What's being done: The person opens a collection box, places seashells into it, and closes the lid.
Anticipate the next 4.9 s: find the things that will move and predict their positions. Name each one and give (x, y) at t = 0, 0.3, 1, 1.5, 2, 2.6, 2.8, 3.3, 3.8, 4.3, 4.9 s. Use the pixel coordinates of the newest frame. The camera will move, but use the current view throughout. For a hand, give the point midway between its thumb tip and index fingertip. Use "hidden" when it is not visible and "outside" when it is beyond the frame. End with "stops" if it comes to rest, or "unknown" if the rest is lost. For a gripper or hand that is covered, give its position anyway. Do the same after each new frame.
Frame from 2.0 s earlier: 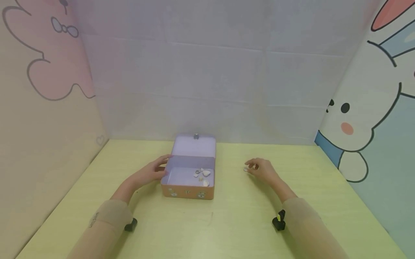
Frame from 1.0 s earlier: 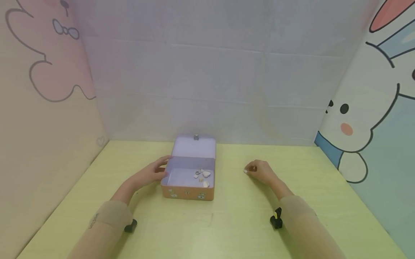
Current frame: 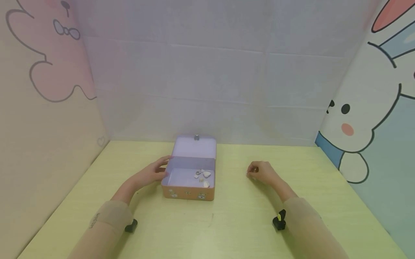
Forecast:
small white seashell: (247, 174) (247, 171) (243, 165) (236, 161) (223, 163) (211, 169) (211, 171) (212, 175) stops
right hand: (247, 174) (247, 171) (242, 165) (236, 162) (223, 164) (211, 169) (210, 171) (215, 167) (226, 164) (240, 162) (250, 163)

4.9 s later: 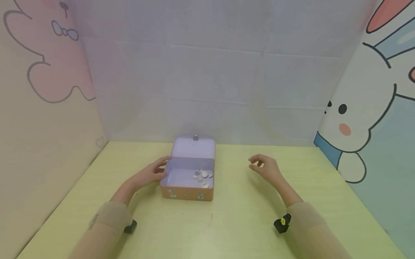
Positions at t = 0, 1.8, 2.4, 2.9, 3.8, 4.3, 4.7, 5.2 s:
small white seashell: hidden (254, 169) (254, 170) (253, 170) (243, 164) (232, 165) (219, 170) (207, 173)
right hand: (249, 163) (253, 169) (254, 170) (254, 169) (243, 164) (232, 165) (219, 170) (207, 174)

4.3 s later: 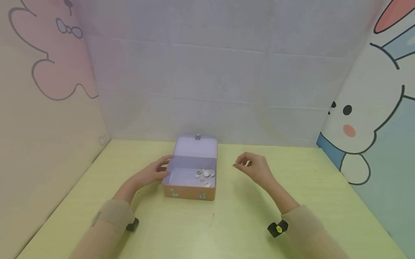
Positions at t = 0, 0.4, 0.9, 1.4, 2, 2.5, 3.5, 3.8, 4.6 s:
small white seashell: (234, 165) (222, 170) (209, 173) (205, 185) stops
left hand: (171, 164) (171, 164) (170, 164) (171, 165) (170, 165) (171, 165) (174, 147) stops
right hand: (235, 165) (222, 170) (210, 174) (209, 171) (213, 167) stops

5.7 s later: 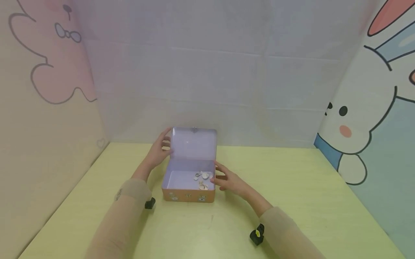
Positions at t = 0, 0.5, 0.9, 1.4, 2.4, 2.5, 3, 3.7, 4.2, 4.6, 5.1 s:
orange tin box with hinged lid: (191, 170) (191, 171) (191, 172) (191, 172) (191, 178) stops
left hand: (171, 139) (170, 136) (168, 136) (165, 141) (162, 157) (162, 158) (164, 163) (184, 162) (187, 164) (187, 171) (187, 180)
right hand: (212, 170) (211, 170) (212, 170) (217, 159) (214, 156) (214, 157) (214, 161) (214, 162) (214, 164) (214, 170) (215, 177)

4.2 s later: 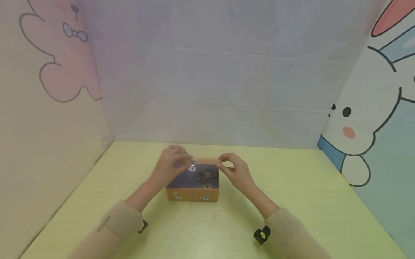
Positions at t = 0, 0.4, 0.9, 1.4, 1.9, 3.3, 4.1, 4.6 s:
left hand: (190, 163) (190, 169) (189, 178) (189, 181) (188, 185) (190, 188) (193, 185) unknown
right hand: (217, 163) (216, 169) (217, 176) (216, 179) (215, 183) stops

